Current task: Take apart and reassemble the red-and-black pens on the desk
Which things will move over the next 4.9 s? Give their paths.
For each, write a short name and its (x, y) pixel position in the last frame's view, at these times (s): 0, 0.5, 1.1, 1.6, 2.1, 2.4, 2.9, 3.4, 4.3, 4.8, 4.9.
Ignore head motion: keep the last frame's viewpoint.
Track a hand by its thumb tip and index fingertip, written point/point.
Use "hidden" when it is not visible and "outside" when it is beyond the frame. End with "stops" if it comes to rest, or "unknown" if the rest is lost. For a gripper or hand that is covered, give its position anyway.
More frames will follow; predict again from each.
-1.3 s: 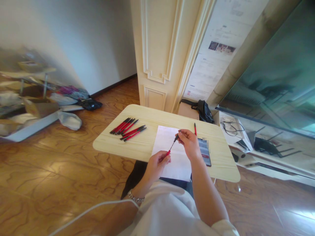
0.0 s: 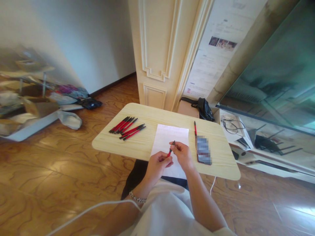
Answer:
red-and-black pen: (169, 153) (169, 157) (170, 160) (170, 157) (170, 160) (170, 161) (169, 160) (170, 159) (167, 150) (191, 146) (190, 146)
left hand: (172, 158)/(170, 158) (171, 156)/(174, 157) (174, 159)/(174, 160) (174, 161)/(172, 161) (174, 160)/(173, 161) (173, 160)/(174, 161) (173, 160)/(173, 161) (173, 160)/(175, 161) (169, 153)/(168, 148) (168, 156)/(166, 150) (168, 156)/(166, 150)
right hand: (172, 146)/(171, 146) (179, 142)/(173, 141) (174, 145)/(173, 147) (172, 147)/(174, 151) (174, 147)/(173, 149) (173, 147)/(171, 148) (172, 147)/(170, 150) (174, 146)/(170, 148) (180, 146)/(176, 145) (204, 135)/(196, 139) (201, 135)/(195, 140)

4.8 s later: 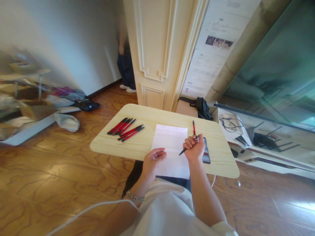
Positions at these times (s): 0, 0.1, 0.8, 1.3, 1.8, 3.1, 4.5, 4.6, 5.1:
red-and-black pen: (190, 146) (189, 146) (190, 142) (181, 136) (179, 137) (187, 135) (184, 137) (182, 140) (171, 149)
left hand: (166, 156)/(164, 150) (166, 156)/(164, 150) (162, 146)/(164, 143) (164, 145)/(166, 142) (165, 145)/(166, 142) (164, 145)/(166, 142) (173, 154)/(175, 154) (173, 153)/(176, 153) (172, 149)/(174, 151)
right hand: (202, 134)/(194, 138) (199, 134)/(194, 140) (199, 130)/(193, 134) (187, 130)/(179, 133) (173, 136)/(173, 137) (182, 132)/(181, 132) (185, 137)/(186, 136) (183, 141)/(184, 139) (174, 157)/(173, 156)

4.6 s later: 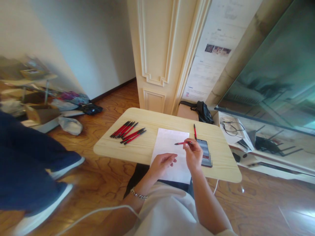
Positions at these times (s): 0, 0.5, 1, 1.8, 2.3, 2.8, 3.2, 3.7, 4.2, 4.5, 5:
red-and-black pen: (184, 143) (172, 152) (203, 130) (197, 131) stops
red-and-black pen: (135, 137) (135, 137) (135, 137) (135, 137) (135, 137) (135, 137) (135, 137) (153, 142) (169, 152) (169, 153) (168, 154)
left hand: (175, 156)/(178, 156) (174, 152)/(175, 154) (170, 153)/(171, 150) (168, 154)/(169, 151) (169, 152)/(170, 150) (144, 141)/(144, 140) (135, 139)/(133, 139) (153, 145)/(152, 144) (171, 156)/(169, 155) (171, 156)/(169, 157) (163, 157)/(161, 159)
right hand: (185, 144)/(186, 142) (176, 160)/(175, 159) (201, 133)/(201, 133) (196, 133)/(198, 135) (196, 133)/(198, 134) (183, 148)/(181, 145) (174, 157)/(173, 152) (173, 156)/(173, 150) (174, 155)/(173, 150) (175, 154)/(173, 150) (177, 151)/(176, 150)

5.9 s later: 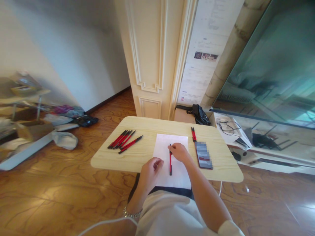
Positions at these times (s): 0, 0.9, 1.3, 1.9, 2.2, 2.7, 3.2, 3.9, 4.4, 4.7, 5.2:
red-and-black pen: (171, 160) (172, 171) (173, 168) (173, 169) (173, 170) (173, 169) (173, 169) (172, 169) stops
black pen grip tip: hidden hidden hidden hidden hidden hidden hidden (174, 156) (175, 156) (177, 152) (182, 144)
left hand: (164, 162)/(164, 163) (174, 165)/(174, 174) (176, 164)/(176, 169) (176, 166)/(178, 169) (176, 166)/(177, 168) (176, 166)/(177, 167) (175, 166)/(177, 168) (175, 166)/(176, 167) (175, 166)/(177, 163) stops
right hand: (169, 147)/(171, 153) (176, 153)/(172, 158) (178, 151)/(174, 152) (177, 153)/(174, 155) (178, 152)/(174, 153) (176, 153)/(174, 154) (175, 154)/(174, 155) (177, 154)/(172, 153) (177, 153)/(173, 152) (179, 149)/(175, 148) (181, 142)/(180, 141)

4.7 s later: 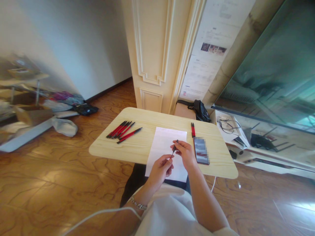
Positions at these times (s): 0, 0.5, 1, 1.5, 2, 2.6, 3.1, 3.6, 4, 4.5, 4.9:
red-and-black pen: (169, 163) (167, 162) (160, 162) (162, 164) (162, 164) (161, 164) (164, 165) (162, 168) (164, 167) (167, 168) (167, 168)
black pen grip tip: (175, 146) (180, 139) (165, 143) stops
thin pen refill: (173, 153) (172, 151) (163, 148) (165, 150) (165, 150) (164, 150) (175, 143) (170, 146) stops
left hand: (172, 159)/(174, 157) (171, 158)/(173, 158) (164, 156)/(166, 155) (166, 156)/(167, 155) (166, 157)/(168, 156) (165, 157)/(167, 155) (169, 159)/(171, 158) (166, 160)/(168, 155) (168, 157)/(165, 157) (172, 160)/(168, 161) (173, 161)/(169, 162)
right hand: (177, 143)/(174, 142) (180, 137)/(179, 135) (163, 142)/(164, 143) (168, 145)/(166, 148) (169, 140)/(170, 145) (169, 141)/(168, 146) (176, 139)/(174, 141) (171, 142)/(171, 143) (168, 151)/(164, 153) (170, 156)/(167, 159) (171, 156)/(168, 154)

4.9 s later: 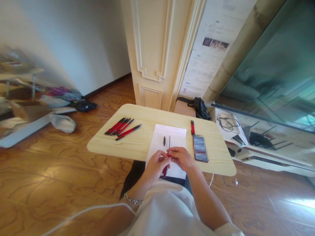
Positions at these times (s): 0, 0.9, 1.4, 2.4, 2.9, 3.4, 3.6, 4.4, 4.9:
red-and-black pen: (166, 165) (164, 163) (168, 159) (177, 145) (177, 145) (178, 144) (177, 143) (160, 154) (158, 154)
left hand: (172, 158)/(168, 159) (168, 154)/(166, 153) (170, 155)/(170, 152) (162, 154)/(162, 152) (157, 152)/(158, 154) (158, 152)/(159, 155) (160, 153)/(160, 156) (161, 150)/(162, 149) (161, 151)/(163, 149)
right hand: (170, 153)/(167, 151) (174, 138)/(174, 140) (170, 158)/(170, 156) (179, 141)/(180, 144) (189, 151)/(187, 157) (178, 142)/(180, 144) (177, 141)/(179, 143) (174, 141)/(173, 141) (175, 141)/(173, 141)

